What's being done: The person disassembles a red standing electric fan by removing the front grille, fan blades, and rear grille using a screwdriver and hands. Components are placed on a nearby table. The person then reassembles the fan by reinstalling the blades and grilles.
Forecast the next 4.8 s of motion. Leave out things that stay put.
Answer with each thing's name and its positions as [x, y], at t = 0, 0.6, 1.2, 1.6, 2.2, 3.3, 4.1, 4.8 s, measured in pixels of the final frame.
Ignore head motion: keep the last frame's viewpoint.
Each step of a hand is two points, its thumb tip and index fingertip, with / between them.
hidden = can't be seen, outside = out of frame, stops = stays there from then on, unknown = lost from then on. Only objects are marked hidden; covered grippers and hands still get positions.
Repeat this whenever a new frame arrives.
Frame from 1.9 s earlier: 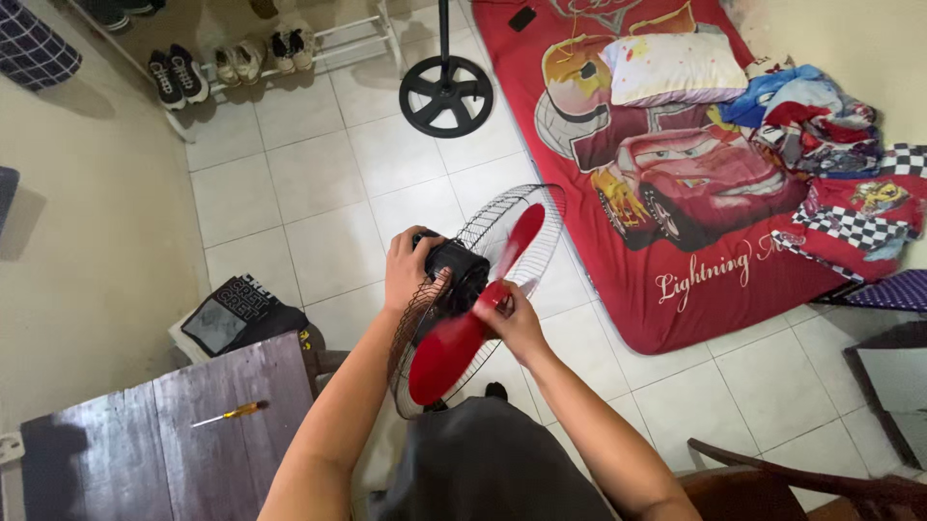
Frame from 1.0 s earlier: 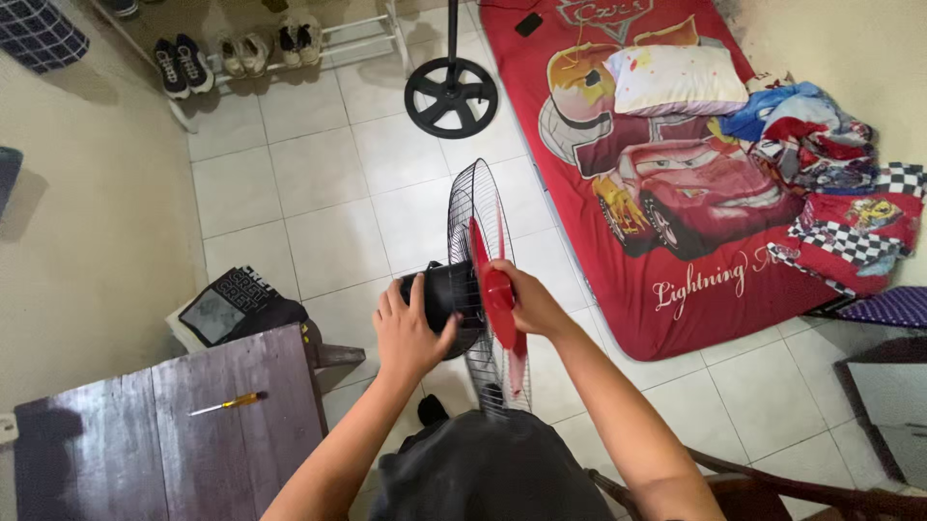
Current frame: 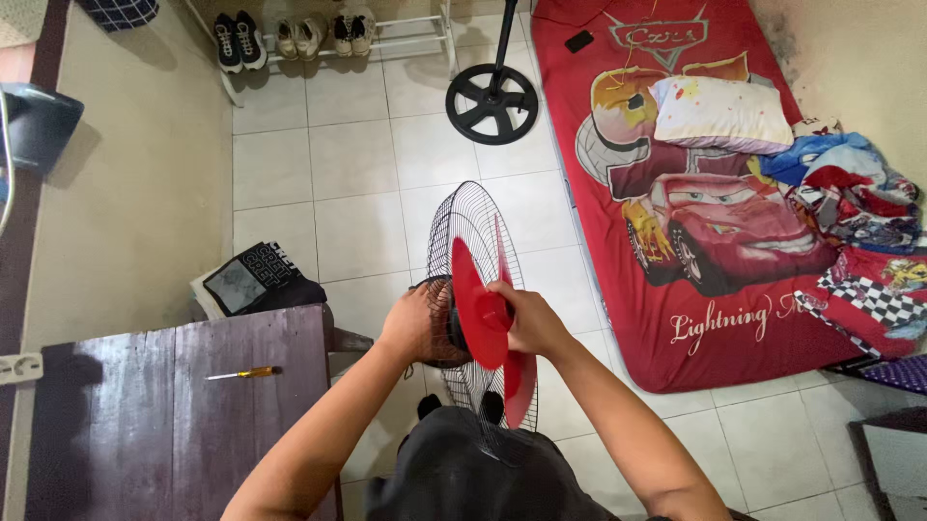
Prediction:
red three-blade fan propeller: [490, 308] [490, 327] [489, 310] [526, 280] [530, 276] [488, 303] [483, 316] [491, 304]
black standing fan with rear grille: [443, 318] [441, 313] [443, 311] [480, 297] [483, 291] [437, 295] [440, 292] [441, 275]
left hand: [465, 354]/[451, 290] [463, 349]/[456, 295] [468, 349]/[457, 279] [503, 335]/[472, 266] [499, 332]/[476, 263] [453, 322]/[470, 264] [450, 311]/[457, 271] [449, 316]/[460, 251]
right hand: [484, 335]/[485, 294] [501, 330]/[483, 293] [493, 323]/[491, 282] [522, 301]/[525, 271] [520, 303]/[532, 271] [484, 319]/[491, 279] [494, 337]/[477, 297] [478, 325]/[507, 271]

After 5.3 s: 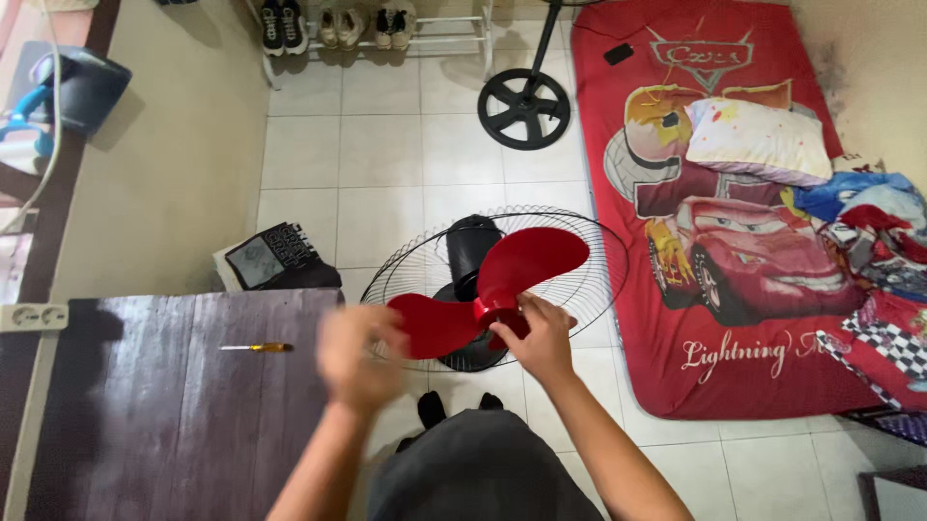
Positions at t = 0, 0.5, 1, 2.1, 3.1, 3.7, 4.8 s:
red three-blade fan propeller: [494, 305] [502, 315] [501, 318] [504, 323] [501, 331] [502, 330] [517, 355]
left hand: [390, 324]/[388, 321] [499, 340]/[468, 328] [500, 349]/[479, 326] [499, 349]/[488, 325] [504, 361]/[487, 329] [491, 359]/[488, 324] [506, 385]/[493, 318]
right hand: [491, 323]/[517, 294] [513, 335]/[522, 309] [511, 350]/[510, 319] [506, 351]/[509, 323] [503, 356]/[504, 329] [518, 352]/[516, 330] [532, 375]/[529, 356]

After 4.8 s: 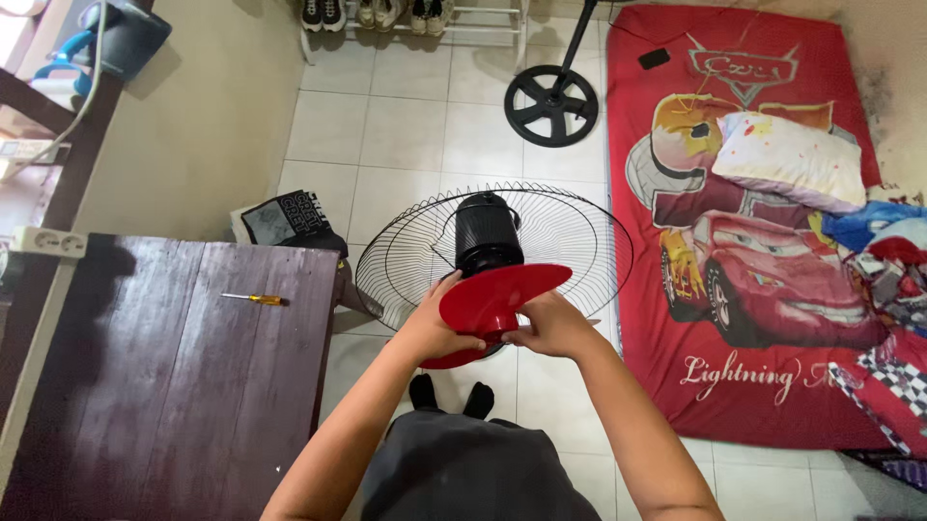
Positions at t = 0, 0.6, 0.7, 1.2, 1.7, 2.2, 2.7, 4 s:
red three-blade fan propeller: [495, 321] [463, 401] [448, 425] outside outside outside outside outside
left hand: [482, 350]/[478, 284] [429, 416]/[411, 380] [392, 440]/[371, 406] outside outside outside outside outside
right hand: [506, 341]/[507, 323] [490, 402]/[488, 381] [478, 417]/[477, 394] outside outside outside outside [283, 503]/[274, 469]

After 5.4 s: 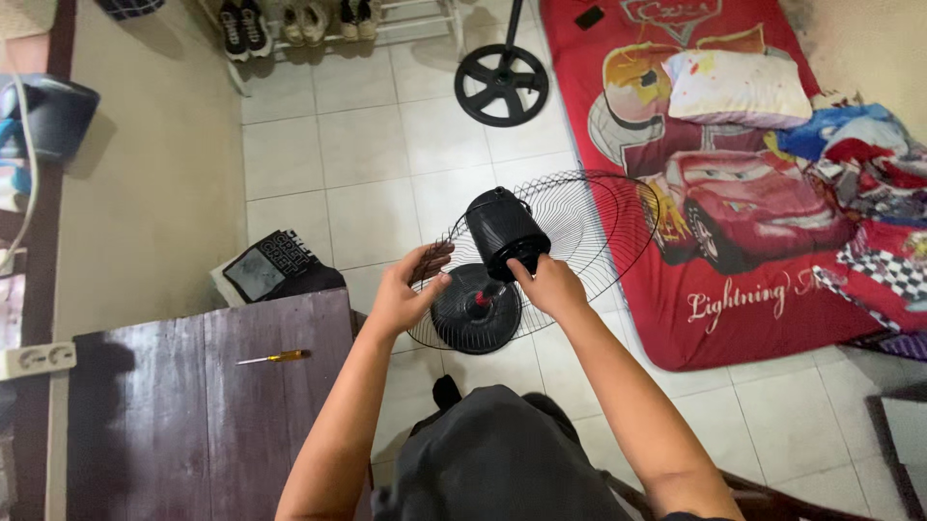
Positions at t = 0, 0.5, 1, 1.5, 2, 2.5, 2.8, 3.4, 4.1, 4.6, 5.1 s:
black standing fan with rear grille: [505, 236] [504, 252] [506, 256] [503, 254] [507, 253] [506, 252] [504, 252] [501, 256] [508, 255] [503, 262] [505, 263]
black plastic grille lock nut: [521, 266] [525, 279] [535, 286] [532, 287] [535, 286] [531, 286] [530, 287] [533, 291] [542, 279] [537, 284] [545, 282]
left hand: [446, 277]/[442, 245] [459, 311]/[458, 275] [487, 344]/[484, 297] [482, 357]/[502, 291] [476, 356]/[499, 298] [476, 360]/[500, 299] [475, 364]/[499, 301] [493, 389]/[493, 306] [526, 262]/[505, 202] [523, 263]/[494, 207] [529, 257]/[496, 202]
right hand: [510, 264]/[539, 274] [513, 283]/[529, 278] [524, 289]/[527, 298] [524, 291]/[519, 299] [522, 294]/[522, 301] [515, 299]/[527, 304] [515, 304]/[524, 295] [519, 301]/[522, 304] [523, 294]/[529, 297] [516, 302]/[522, 292] [520, 301]/[538, 292]

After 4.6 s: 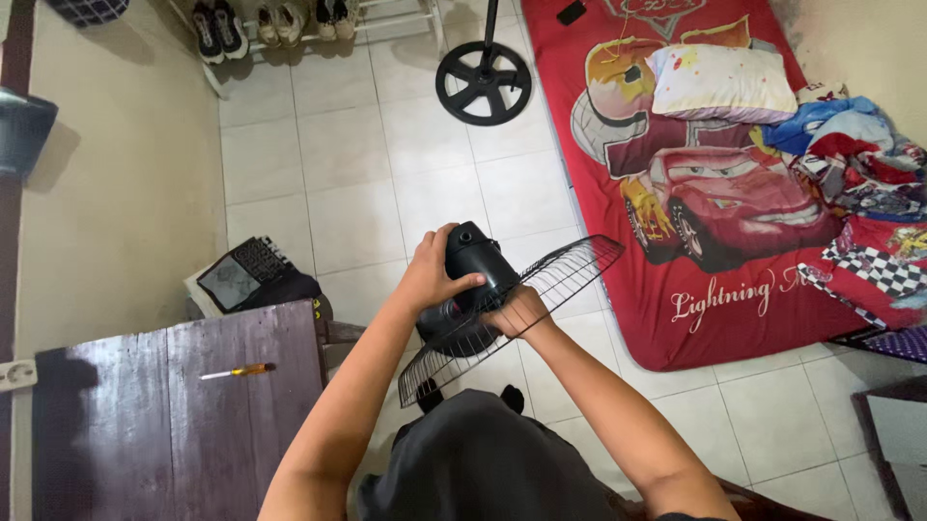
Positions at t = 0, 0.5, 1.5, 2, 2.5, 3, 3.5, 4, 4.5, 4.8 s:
right hand: [483, 318]/[490, 306] [487, 318]/[506, 307] [506, 294]/[494, 300] [486, 328]/[520, 299] [519, 288]/[487, 312] [489, 322]/[518, 298] [530, 283]/[509, 306] [490, 309]/[505, 297] [520, 302]/[521, 292] [521, 285]/[485, 317]

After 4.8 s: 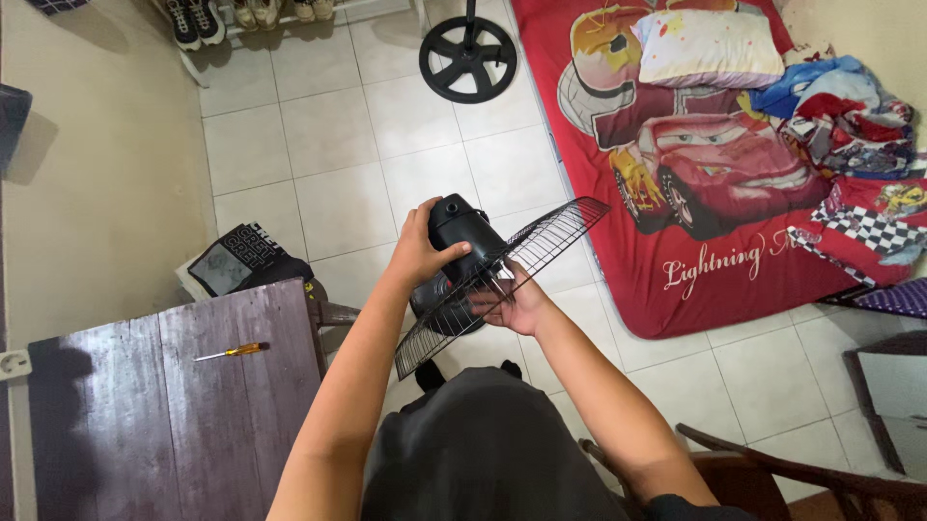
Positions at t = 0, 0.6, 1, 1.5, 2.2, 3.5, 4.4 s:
right hand: [509, 256]/[475, 289] [485, 288]/[491, 268] [523, 258]/[478, 298] [481, 286]/[497, 271] [515, 266]/[504, 269] [512, 267]/[510, 267] [481, 295]/[503, 267]

